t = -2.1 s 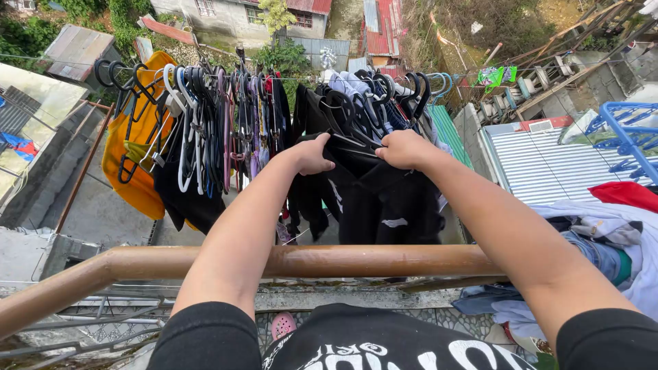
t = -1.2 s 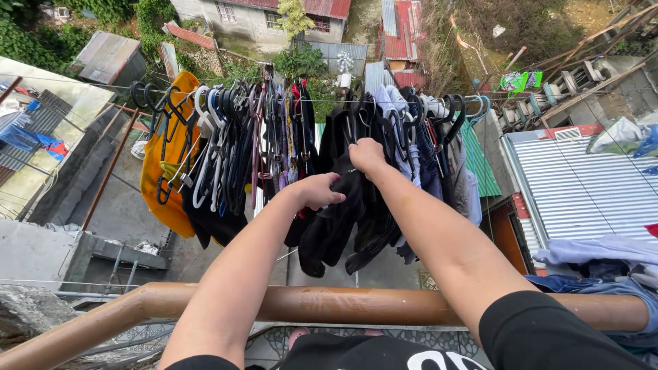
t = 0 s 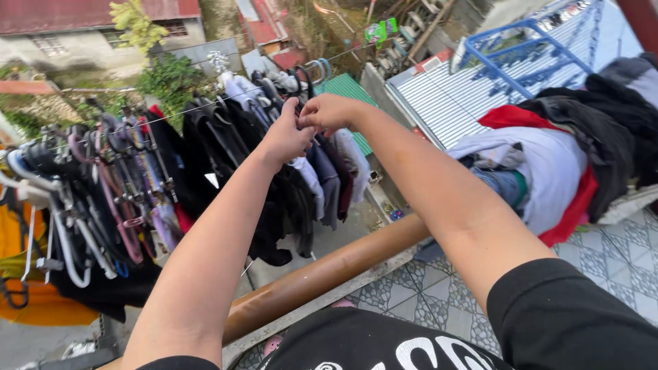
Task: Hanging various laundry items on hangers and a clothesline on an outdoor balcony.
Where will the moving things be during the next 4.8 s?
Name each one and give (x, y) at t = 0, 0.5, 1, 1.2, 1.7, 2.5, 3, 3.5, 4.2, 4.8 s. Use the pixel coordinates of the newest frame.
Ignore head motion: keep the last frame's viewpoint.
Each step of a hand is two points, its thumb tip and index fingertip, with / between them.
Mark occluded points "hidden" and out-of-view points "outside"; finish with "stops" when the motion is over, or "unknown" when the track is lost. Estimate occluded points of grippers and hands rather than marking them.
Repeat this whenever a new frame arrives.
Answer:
bundle of jeans, green and pale clothes: (514, 185) (514, 185) (514, 185) (477, 195) (486, 191) (485, 182) (487, 191) (495, 191) (464, 209) (426, 225)
white tank top: (545, 170) (545, 170) (545, 170) (551, 183) (560, 181) (556, 170) (584, 176) (606, 174) (571, 198) (509, 216)
left hand: (318, 128)/(298, 96) (428, 125)/(406, 106) (444, 129)/(418, 152) (456, 125)/(411, 140) (473, 119)/(406, 138) (464, 126)/(422, 126) (452, 141)/(417, 134) (459, 138)/(424, 135) (420, 165)/(390, 149) (380, 175)/(357, 160)
right hand: (300, 123)/(302, 126) (434, 93)/(430, 94) (447, 138)/(460, 133) (450, 123)/(455, 123) (453, 112)/(448, 124) (469, 88)/(463, 110) (605, 52)/(618, 33) (550, 106)/(595, 83) (557, 112)/(600, 88) (561, 110)/(603, 86)

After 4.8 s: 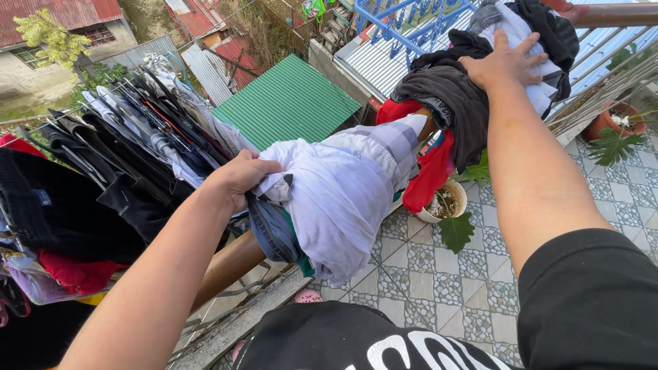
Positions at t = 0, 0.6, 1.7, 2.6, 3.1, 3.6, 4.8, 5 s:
bundle of jeans, green and pale clothes: (303, 216) (305, 210) (304, 210) (303, 211) (312, 202) (294, 205) (235, 255) (223, 263)
white tank top: (331, 200) (333, 199) (337, 198) (334, 196) (344, 182) (327, 191) (230, 223) (177, 211)
left hand: (282, 166)/(264, 155) (289, 162)/(290, 177) (282, 148)/(276, 179) (260, 143)/(252, 168) (283, 147)/(289, 160) (266, 155)/(266, 162) (165, 183)/(193, 202) (149, 174)/(178, 187)
right hand: (463, 62)/(499, 30) (462, 55)/(501, 26) (481, 39)/(517, 17) (370, 39)/(378, 39) (310, 129)/(332, 134) (299, 142)/(314, 147) (182, 161)/(179, 164) (137, 105)/(111, 108)

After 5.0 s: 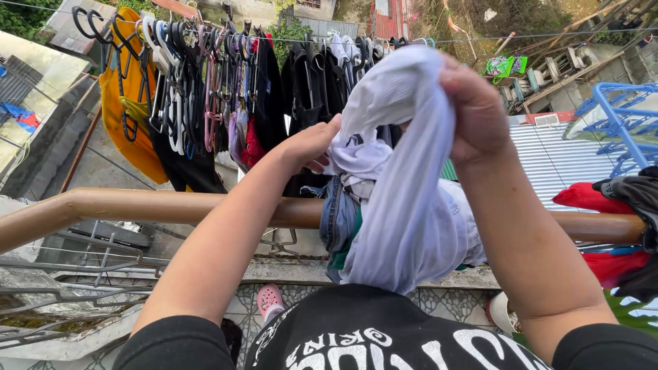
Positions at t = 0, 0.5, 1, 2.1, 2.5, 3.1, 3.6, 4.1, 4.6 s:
bundle of jeans, green and pale clothes: (355, 216) (360, 233) (376, 217) stops
white tank top: (406, 159) (367, 95) (326, 28) (316, 121) (307, 133) (297, 117) (293, 111) (265, 104) (264, 123)
white jersey with black logo: (452, 221) (426, 241) (436, 219) stops
left hand: (342, 117)/(344, 139) (352, 175)/(345, 172) outside (290, 86)/(280, 83) (278, 103)/(247, 73) (240, 90)/(208, 72) (179, 82)/(167, 72) outside (100, 22)/(145, 42)

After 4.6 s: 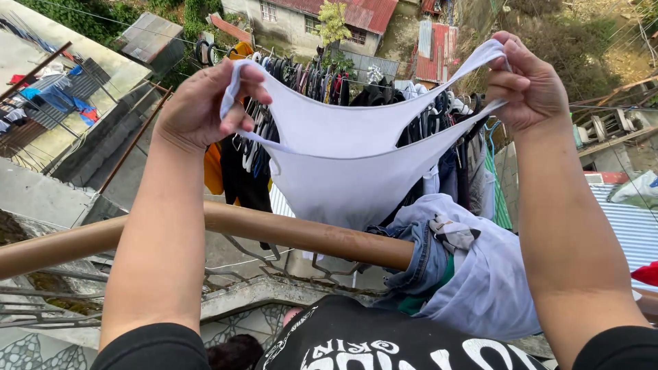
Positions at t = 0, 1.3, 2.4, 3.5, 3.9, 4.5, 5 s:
white tank top: (350, 164) (288, 209) (308, 198) (319, 212) (333, 197) (366, 170) (360, 176)
pink plastic hanger: hidden (305, 117) (313, 104) (325, 120) (371, 64) (394, 62) (416, 112)
left hand: (236, 67)/(267, 86) (301, 184)/(299, 180) (322, 172)/(320, 166) (342, 182)/(341, 174) (356, 144)/(351, 145) (325, 75)/(324, 73) (293, 75)/(287, 76)
right hand: (488, 60)/(478, 59) (301, 136)/(300, 137) (309, 157)/(313, 150) (333, 104)/(333, 94) (425, 67)/(422, 84) (465, 83)/(462, 94) (475, 107)/(473, 117)

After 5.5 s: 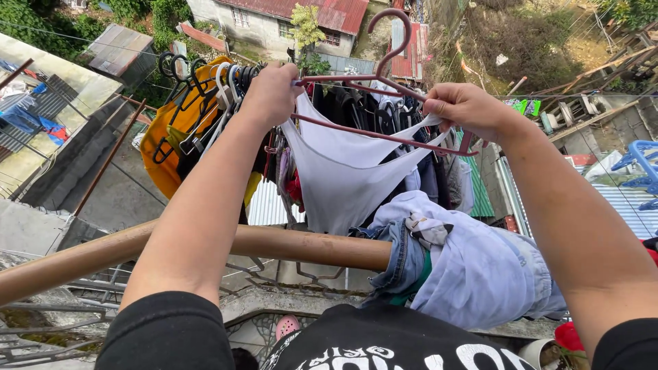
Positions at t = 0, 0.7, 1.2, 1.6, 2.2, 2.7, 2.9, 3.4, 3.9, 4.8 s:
white tank top: (344, 175) (332, 177) (329, 173) (332, 178) (310, 182) (317, 167) (325, 158) (278, 147) (288, 191) (322, 174)
pink plastic hanger: (375, 105) (328, 97) (328, 109) (354, 98) (367, 126) (377, 85) (382, 74) (293, 78) (326, 141) (341, 145)
bunch of hangers with red, black and lilac garments: (288, 170) (288, 170) (288, 170) (288, 170) (288, 170) (293, 117) (298, 123) (287, 119) (264, 117) (268, 114)
left hand: (300, 88)/(292, 81) (250, 98)/(243, 97) (250, 100)/(246, 95) (278, 93)/(273, 88) (338, 54)/(334, 36) (326, 153)/(337, 141) (339, 160)/(349, 153) (306, 153)/(308, 153) (280, 159)/(283, 159) (289, 155)/(291, 139)
right hand: (428, 101)/(426, 112) (442, 94)/(441, 89) (443, 88)/(438, 84) (422, 96)/(417, 90) (424, 85)/(420, 99) (467, 76)/(463, 95) (475, 82)/(469, 103) (379, 81)/(377, 94) (374, 143)/(377, 153) (367, 133)/(364, 137)

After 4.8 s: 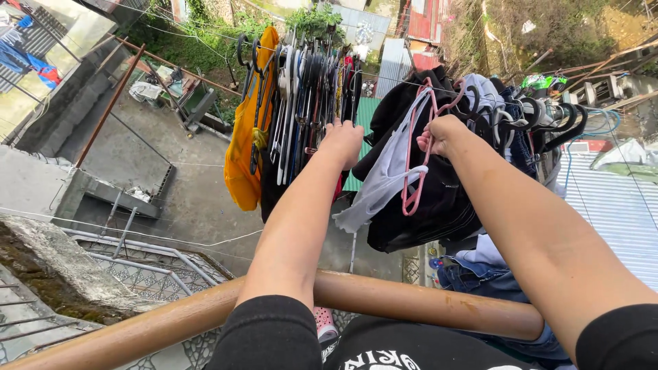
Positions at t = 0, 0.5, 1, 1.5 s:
white tank top: (386, 175) (384, 174) (402, 163) (402, 163)
pink plastic hanger: (419, 149) (409, 154) (432, 140) (432, 140)
bunch of hangers with red, black and lilac garments: (341, 108) (351, 116) (366, 119) (358, 131)
left hand: (352, 153)/(355, 134) (363, 157)/(372, 146) (376, 155)/(384, 138) (520, 248)/(555, 212)
right hand: (427, 127)/(423, 130) (414, 134)/(409, 136) (441, 120)/(445, 122) (577, 178)/(569, 168)

